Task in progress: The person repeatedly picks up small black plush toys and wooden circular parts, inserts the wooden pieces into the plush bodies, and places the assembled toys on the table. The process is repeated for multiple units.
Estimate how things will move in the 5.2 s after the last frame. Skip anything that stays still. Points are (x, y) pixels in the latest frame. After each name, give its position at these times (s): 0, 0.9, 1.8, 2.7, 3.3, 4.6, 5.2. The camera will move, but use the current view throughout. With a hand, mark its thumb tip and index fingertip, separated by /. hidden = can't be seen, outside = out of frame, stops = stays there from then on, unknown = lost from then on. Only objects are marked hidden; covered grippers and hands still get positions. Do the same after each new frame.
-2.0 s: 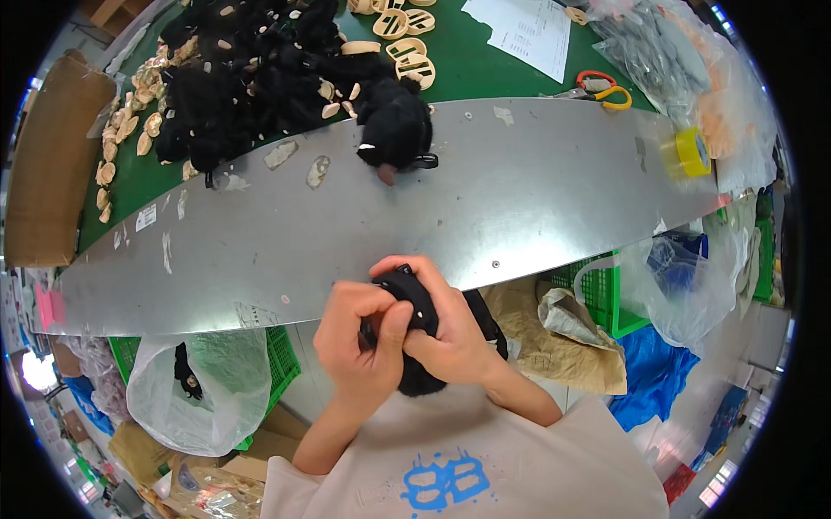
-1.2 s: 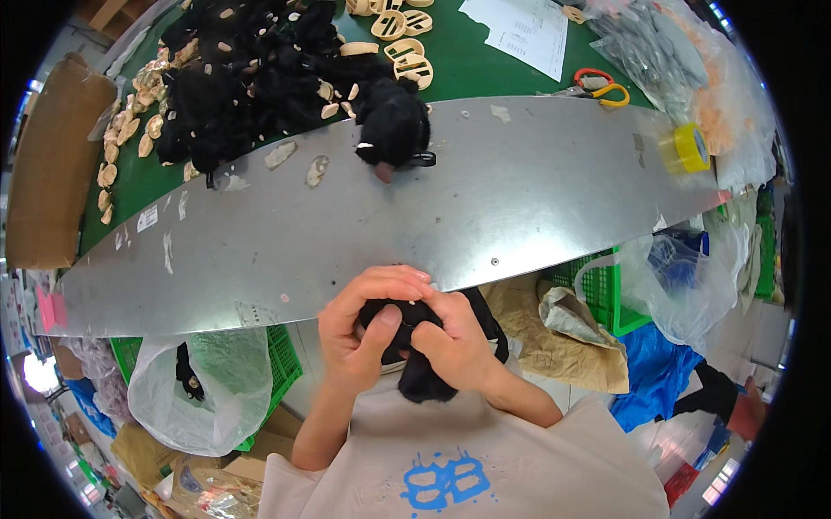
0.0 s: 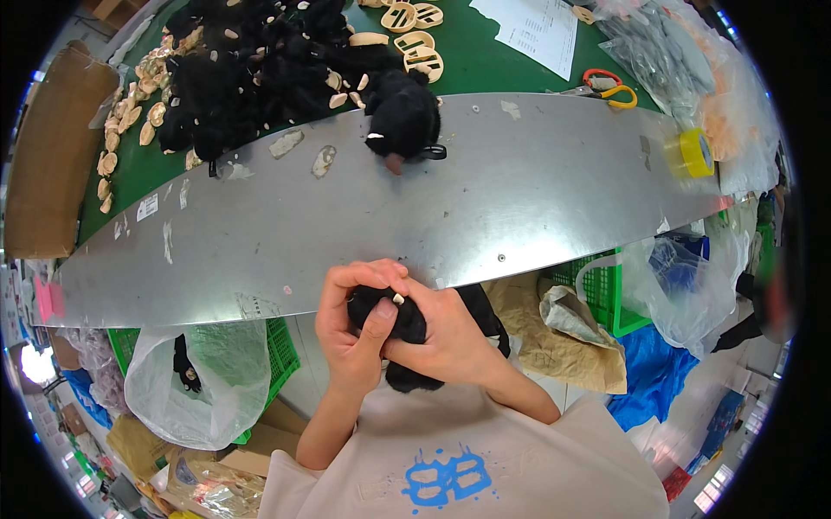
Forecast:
black plush toy: (395, 332) (390, 307) (351, 294) (324, 323) (381, 358) (352, 323) (363, 313)
beige slotted round insert: (422, 65) (422, 65) (409, 78) hidden hidden (352, 325) (347, 293)
left hand: (395, 304)/(378, 282) (379, 315)/(349, 252) (326, 304)/(321, 272) (358, 315)/(352, 314) (378, 317)/(374, 313) (380, 312)/(340, 282) (344, 285)/(334, 285)
right hand: (382, 342)/(383, 290) (441, 209)/(440, 199) (410, 65)/(424, 79) (293, 341)/(332, 291) (321, 344)/(337, 297) (344, 266)/(370, 287) (355, 234)/(367, 250)

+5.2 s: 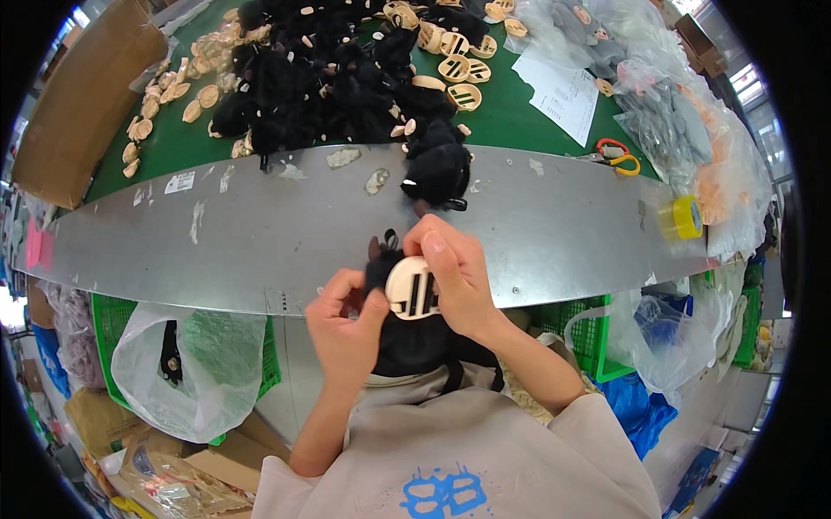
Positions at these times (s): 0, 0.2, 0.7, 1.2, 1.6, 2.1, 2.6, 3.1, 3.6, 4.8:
black plush toy: (403, 318) (400, 314) (413, 304) (408, 294) (261, 239) (246, 238) (249, 231) (254, 232) (258, 240) hidden
beige slotted round insert: (414, 288) (405, 289) (435, 286) hidden hidden hidden hidden hidden hidden hidden
beige slotted round insert: hidden hidden hidden hidden hidden hidden hidden (449, 67) (499, 87) (488, 101)
beige slotted round insert: hidden hidden hidden hidden hidden hidden hidden hidden (511, 95) (502, 111)
gold and beige doll face piece: hidden hidden hidden hidden hidden (386, 120) (395, 119) (463, 73) (511, 97) (505, 114)
left hand: (383, 293)/(374, 292) (372, 284)/(376, 283) (407, 295)/(387, 304) (409, 293)/(398, 301) (272, 252)/(256, 236) (261, 258)/(245, 232) (257, 243)/(239, 216) (261, 248)/(247, 224) (271, 255)/(255, 229) unknown
right hand: (422, 242)/(418, 262) (393, 291)/(414, 266) (432, 266)/(427, 262) (418, 231)/(419, 226) (459, 115)/(464, 109) (390, 132)/(384, 105) (395, 131)/(394, 97) (442, 79)/(455, 54) (515, 64)/(490, 80) (499, 100)/(511, 94)

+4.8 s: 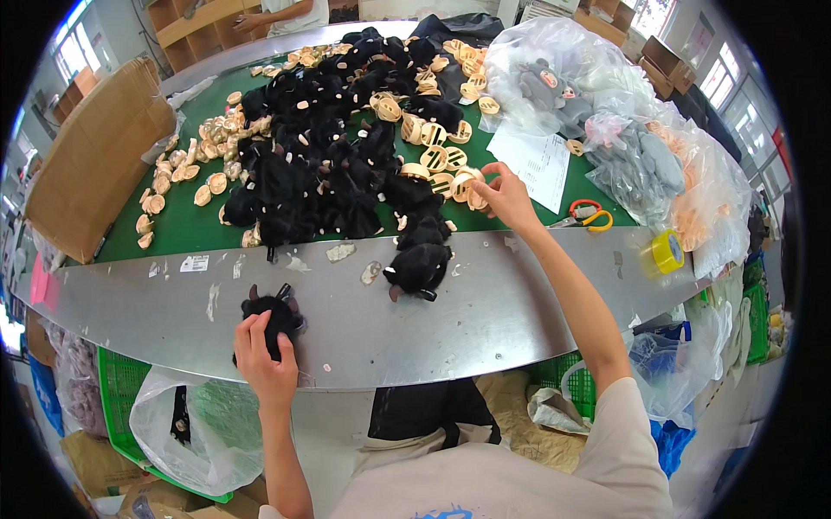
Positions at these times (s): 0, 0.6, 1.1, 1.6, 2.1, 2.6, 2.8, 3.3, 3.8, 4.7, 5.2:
black plush toy: (419, 258) (419, 258) (375, 306) (335, 371) (360, 365) (300, 403) (291, 423) (303, 442) (327, 428) (317, 422) (328, 421)
beige slotted round insert: (478, 193) (479, 174) stops
gold and beige doll face piece: (480, 196) (480, 223) (416, 294) (391, 347) (390, 341) (350, 411) (338, 435) hidden hidden (367, 394) (372, 389)
right hand: (474, 184)/(485, 175) (474, 222)/(465, 219) (392, 302)/(404, 290) (362, 362)/(376, 344) (368, 349)/(381, 354) (317, 386)/(319, 392) (306, 414)/(299, 411) (311, 424)/(302, 418) (341, 407)/(344, 410) (331, 400)/(345, 399) (338, 397)/(352, 398)

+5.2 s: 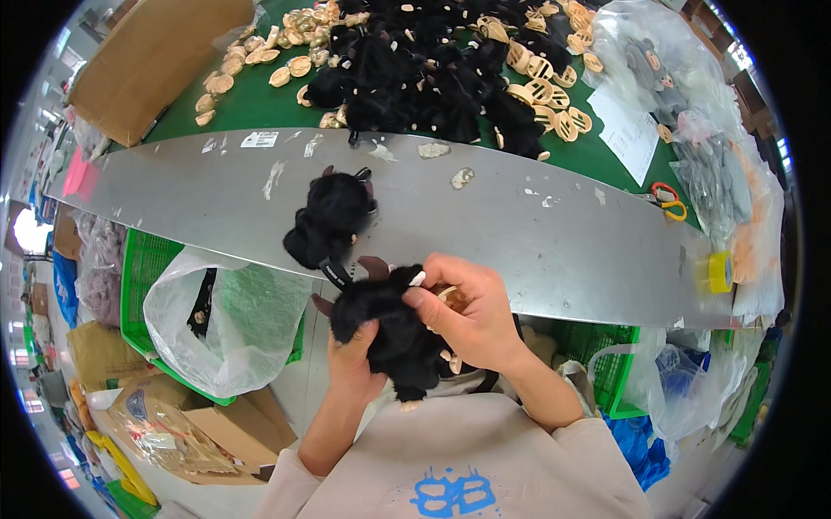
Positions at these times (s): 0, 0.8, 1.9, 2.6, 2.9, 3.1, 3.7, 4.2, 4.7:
black plush toy: (388, 327) (398, 328) (412, 326) (425, 326) (441, 338) (449, 335) (454, 335) (435, 316) (411, 339)
gold and beige doll face piece: (451, 298) (461, 314) (468, 316) (462, 327) (484, 318) (489, 309) (482, 293) (470, 309) (443, 311)
left hand: (365, 322)/(373, 284) (411, 345)/(400, 291) (416, 319)/(413, 300) (422, 327)/(426, 315) (428, 339)/(439, 291) (416, 319)/(442, 301) (443, 355)/(453, 314) (438, 322)/(439, 297) (415, 321)/(413, 301)
right hand: (410, 300)/(424, 305) (427, 307)/(439, 308) (446, 313)/(449, 290) (429, 340)/(449, 294) (450, 332)/(464, 291) (458, 323)/(467, 290) (462, 301)/(464, 276) (456, 321)/(469, 283) (416, 312)/(435, 274)

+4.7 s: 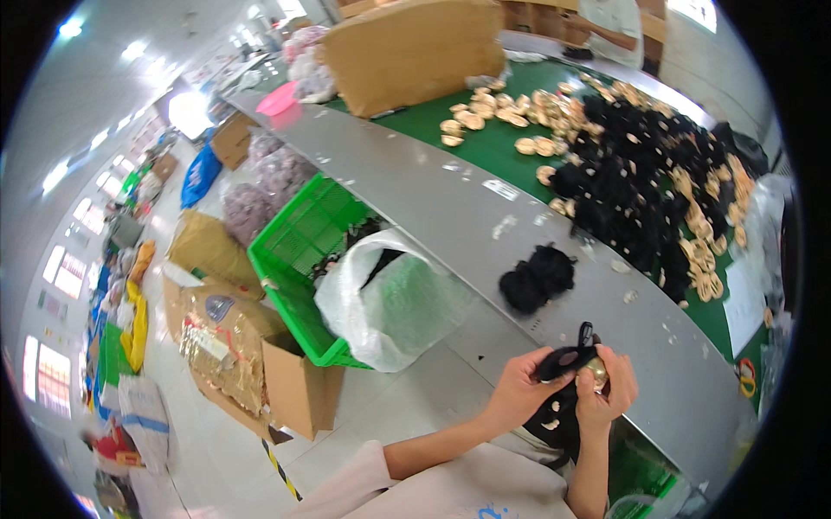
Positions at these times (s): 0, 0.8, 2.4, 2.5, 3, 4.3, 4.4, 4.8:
black plush toy: (561, 387) (549, 393) (578, 413) (588, 418) (597, 433) (595, 394) (598, 396) (611, 364)
gold and beige doll face piece: (595, 375) (577, 383) hidden hidden hidden hidden hidden hidden
left hand: (571, 375)/(574, 362) (560, 389)/(559, 368) (572, 406)/(583, 393) (580, 414)/(589, 399) (598, 442)/(587, 420) (590, 401)/(604, 365) (587, 399)/(601, 369) (590, 382)/(600, 353)
right hand: (581, 366)/(600, 348) (586, 381)/(591, 356) (565, 437)/(591, 407) (580, 427)/(599, 416) (591, 437)/(609, 435) (604, 404)/(615, 399) (612, 402)/(626, 388) (702, 303)/(711, 293)

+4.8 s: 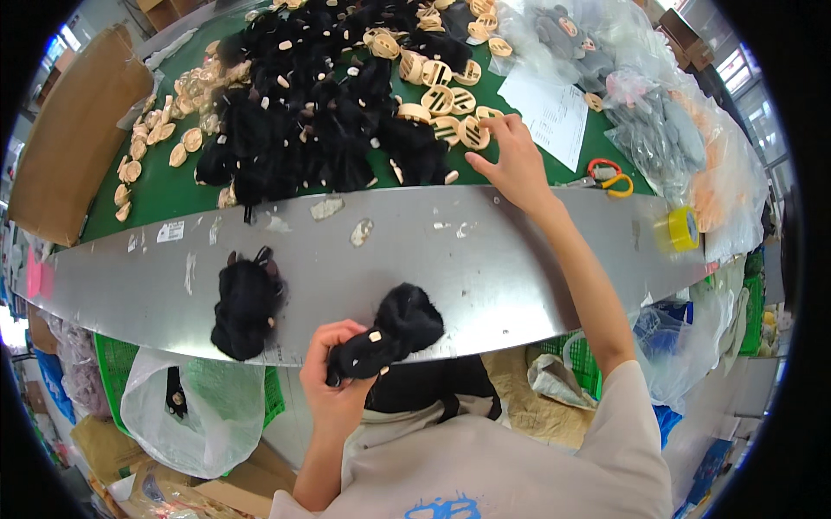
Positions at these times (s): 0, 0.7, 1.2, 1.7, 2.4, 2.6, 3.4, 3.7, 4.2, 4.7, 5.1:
black plush toy: (387, 335) (376, 351) (378, 359) (393, 380) (380, 402) (374, 404) (332, 377) (327, 387) (330, 398) (328, 403) (342, 388)
beige slotted round insert: (474, 132) (473, 134) (427, 310) (377, 387) (400, 404) (391, 403) (322, 367) (317, 379) (319, 385) (328, 383) (356, 377)
left hand: (380, 368)/(357, 341) (366, 374)/(348, 347) (372, 378)/(354, 348) (392, 392)/(369, 361) (417, 394)/(387, 370) (408, 391)/(378, 367) (310, 365)/(311, 346) (309, 374)/(312, 351) (314, 380)/(306, 377) (304, 393)/(306, 387) (329, 380)/(321, 378)
right hand: (477, 155)/(483, 136) (472, 151)/(481, 145) (453, 313)/(446, 294) (397, 382)/(399, 355) (375, 363)/(394, 368) (368, 352)/(392, 369) (335, 378)/(320, 340) (329, 390)/(312, 352) (310, 388)/(310, 357) (318, 389)/(324, 373) (339, 358)/(363, 360)

